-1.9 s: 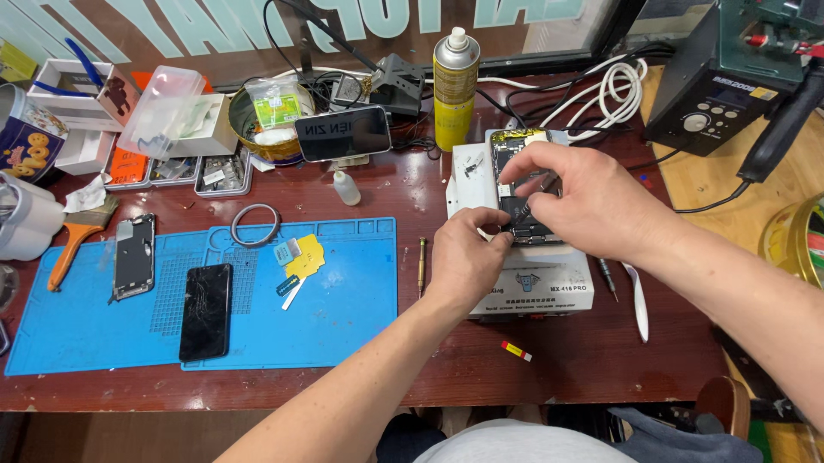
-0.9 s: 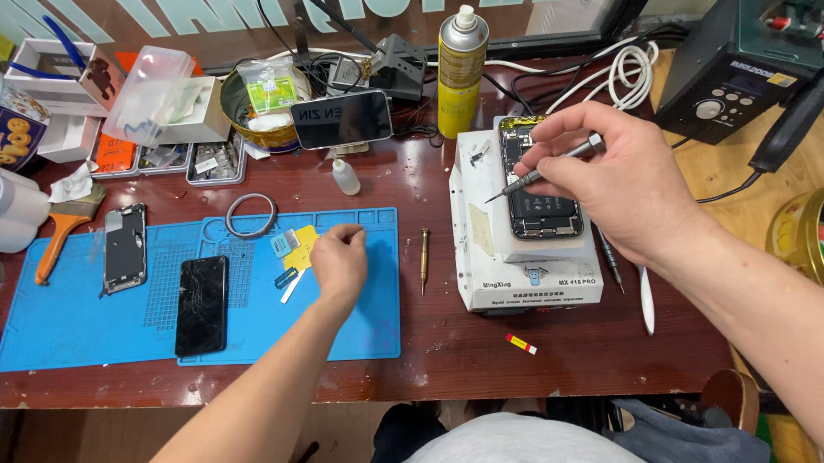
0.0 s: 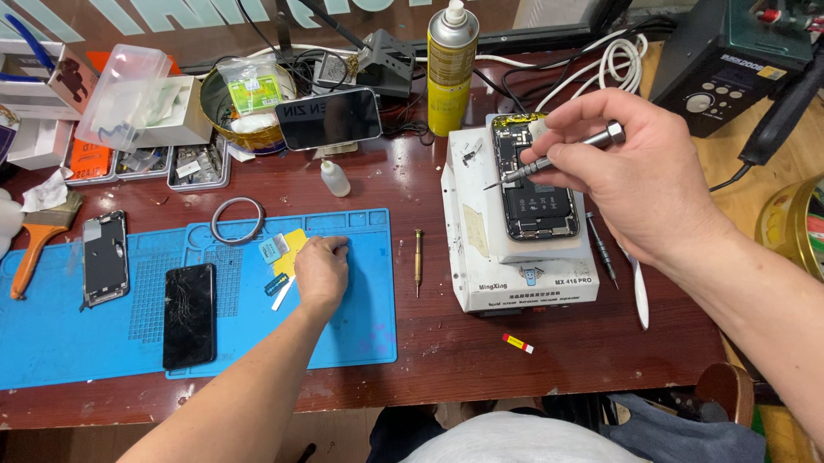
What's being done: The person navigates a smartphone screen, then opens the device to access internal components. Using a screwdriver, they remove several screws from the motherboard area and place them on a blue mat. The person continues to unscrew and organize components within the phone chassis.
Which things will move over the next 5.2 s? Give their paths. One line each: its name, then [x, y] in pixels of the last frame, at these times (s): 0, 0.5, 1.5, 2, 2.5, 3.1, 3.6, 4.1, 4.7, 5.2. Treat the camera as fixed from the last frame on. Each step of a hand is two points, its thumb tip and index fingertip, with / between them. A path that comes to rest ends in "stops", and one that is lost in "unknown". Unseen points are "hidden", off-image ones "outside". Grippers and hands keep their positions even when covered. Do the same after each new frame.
silver precision screwdriver: [554, 159] [567, 160] [613, 156] [627, 190] [636, 198] [602, 203] [605, 202] [602, 200] [610, 191] [630, 182]
left hand: [342, 248]/[344, 240] [348, 249]/[346, 245] [341, 228]/[332, 224] [541, 243]/[521, 195] [548, 242]/[520, 200] [544, 242]/[519, 200] [544, 242]/[518, 203] [545, 242]/[518, 201] [546, 242]/[519, 202] [562, 230]/[546, 204]
right hand: [551, 149]/[545, 125] [565, 145]/[560, 122] [607, 145]/[604, 121] [628, 181]/[622, 156] [637, 187]/[630, 164] [604, 182]/[611, 167] [595, 197]/[576, 181] [598, 178]/[584, 157] [608, 180]/[581, 158] [637, 171]/[605, 139]

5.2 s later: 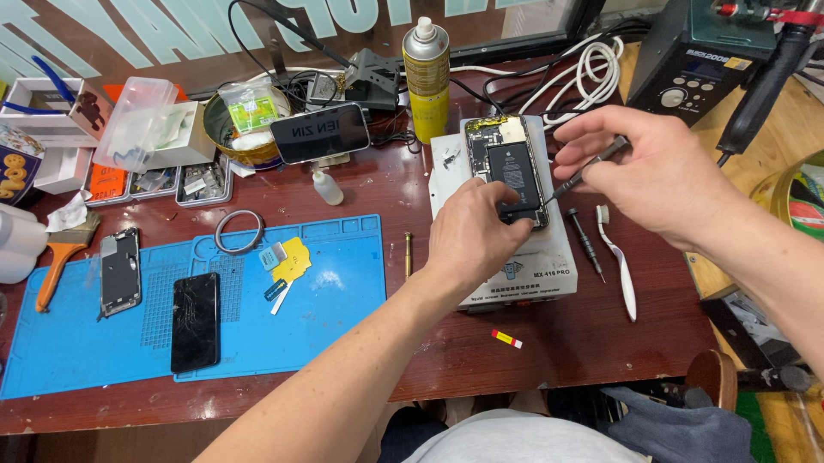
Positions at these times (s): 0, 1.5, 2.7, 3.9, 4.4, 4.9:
silver precision screwdriver: [579, 176] [550, 171] [567, 195] [556, 194] [556, 196] [541, 196]
left hand: [525, 226]/[511, 203] [362, 251]/[359, 245] [508, 216]/[477, 168] [493, 230]/[470, 202] [491, 230]/[472, 203] [491, 231]/[479, 205]
right hand: [584, 166]/[554, 139] [558, 162]/[548, 129] [562, 186]/[555, 153] [551, 185]/[542, 158] [551, 185]/[542, 160] [513, 189]/[523, 179]

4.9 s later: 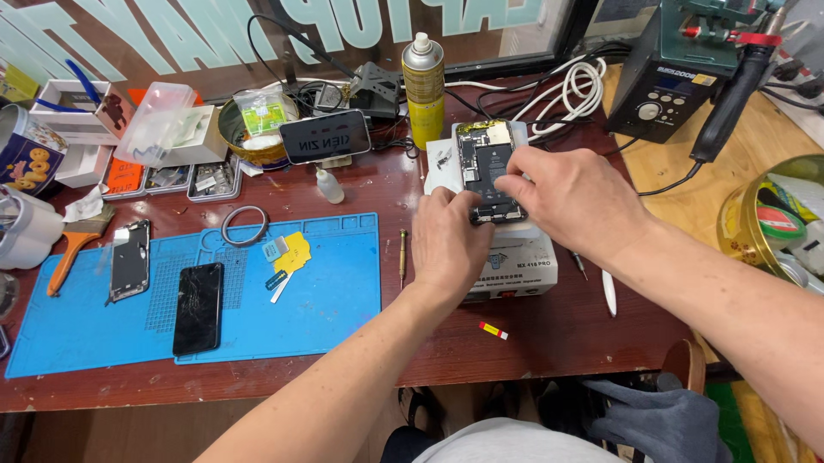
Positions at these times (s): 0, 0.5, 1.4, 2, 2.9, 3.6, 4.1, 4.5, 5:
silver precision screwdriver: [534, 192] [520, 191] [528, 182] [528, 179] [538, 173] [540, 166] [556, 170] [560, 171] [573, 171]
left hand: [488, 227]/[476, 201] [498, 223]/[489, 214] [499, 222]/[488, 213] [494, 214]/[487, 216] [346, 261]/[342, 258] [349, 263]/[343, 255] [342, 261]/[339, 261] [342, 260]/[340, 257] [396, 228]/[390, 221]
right hand: [508, 184]/[518, 176] [509, 185]/[500, 173] [526, 189]/[508, 172] [533, 170]/[516, 150] [540, 166]/[531, 148] [540, 159]/[531, 140] [556, 163]/[549, 145] [563, 163]/[555, 143] [575, 166]/[567, 140]

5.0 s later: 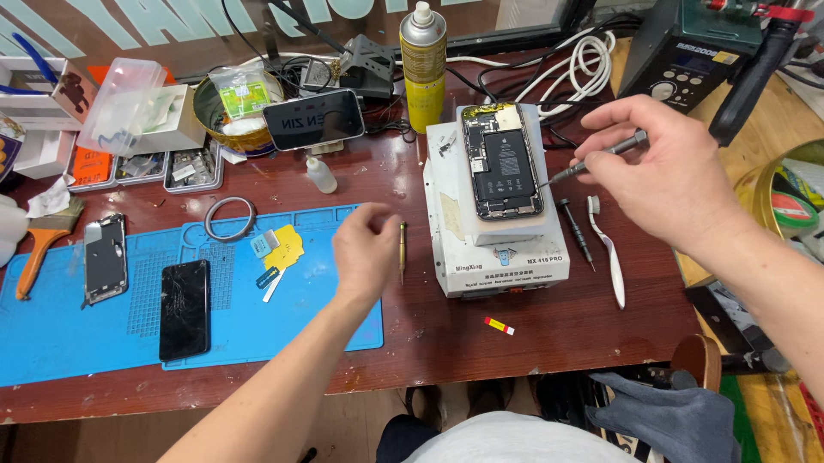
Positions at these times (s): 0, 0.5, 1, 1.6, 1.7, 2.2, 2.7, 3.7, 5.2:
silver precision screwdriver: [591, 161] [586, 180] [589, 178] [581, 186] [581, 183] [581, 181] [581, 183] [581, 183] [552, 190]
left hand: [394, 220]/[388, 212] [521, 220]/[500, 185] [502, 222]/[485, 191] [500, 223]/[476, 189] [499, 223]/[475, 189] [501, 222]/[476, 188] [500, 223]/[476, 189] [501, 223]/[476, 188] [506, 218]/[493, 198]
right hand: [593, 155]/[585, 126] [586, 178]/[582, 145] [589, 174]/[584, 143] [582, 180]/[578, 149] [584, 180]/[580, 148] [582, 175]/[575, 145] [582, 179]/[578, 148] [583, 179]/[579, 147] [546, 166]/[532, 153]

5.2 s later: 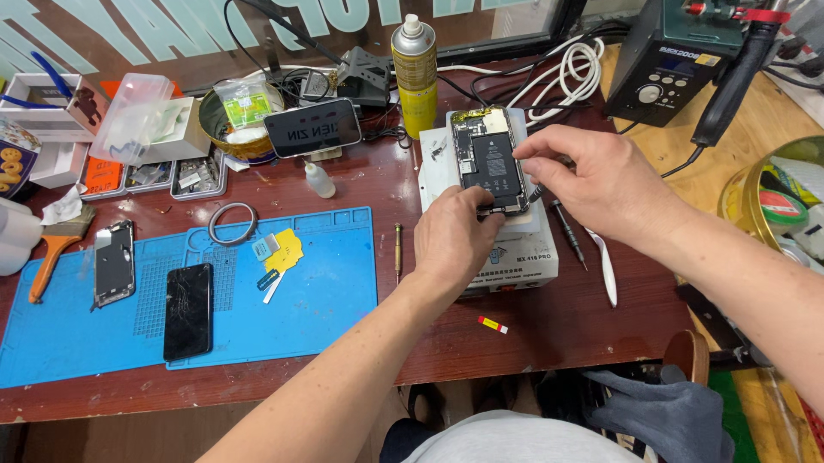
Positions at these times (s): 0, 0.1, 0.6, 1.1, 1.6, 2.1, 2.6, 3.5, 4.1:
silver precision screwdriver: [541, 189] [547, 184] [547, 185] [560, 160] [535, 161] [543, 169] [551, 166] [572, 161] [532, 186]
left hand: [499, 218]/[486, 199] [500, 218]/[486, 199] [498, 221]/[486, 201] [503, 215]/[486, 201] [462, 215]/[458, 215] [359, 252]/[356, 248] [359, 254]/[356, 248] [357, 256]/[351, 248] [483, 218]/[465, 189]
right hand: [534, 166]/[521, 154] [536, 168]/[519, 151] [545, 173]/[526, 155] [553, 148]/[545, 127] [528, 147]/[524, 127] [539, 150]/[533, 137] [550, 146]/[542, 134] [573, 137]/[568, 123] [529, 177]/[522, 153]

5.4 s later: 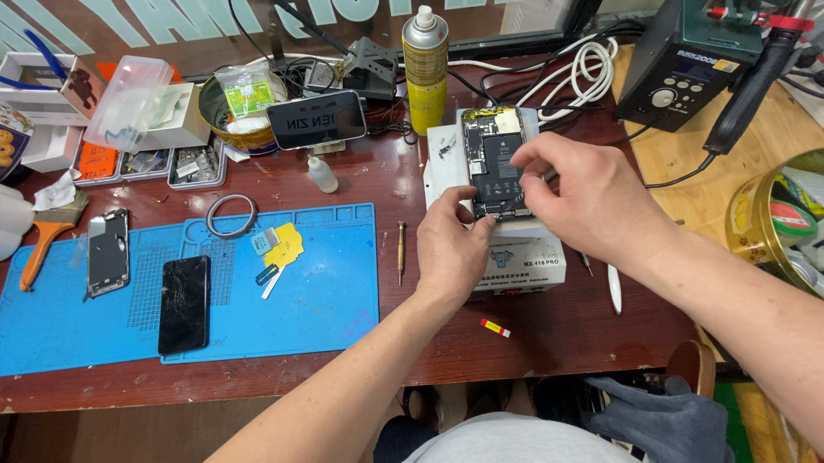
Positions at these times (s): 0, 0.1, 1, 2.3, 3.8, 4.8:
silver precision screwdriver: [538, 188] [537, 187] [522, 184] [528, 166] [494, 152] [510, 153]
left hand: [491, 220]/[474, 194] [491, 221]/[474, 193] [495, 217]/[490, 207] [473, 211]/[469, 208] [329, 254]/[328, 250] [326, 256]/[326, 256]
right hand: [525, 178]/[521, 158] [512, 183]/[520, 166] [518, 184]/[492, 173] [525, 160]/[513, 138] [494, 139]/[487, 117] [512, 140]/[503, 119]

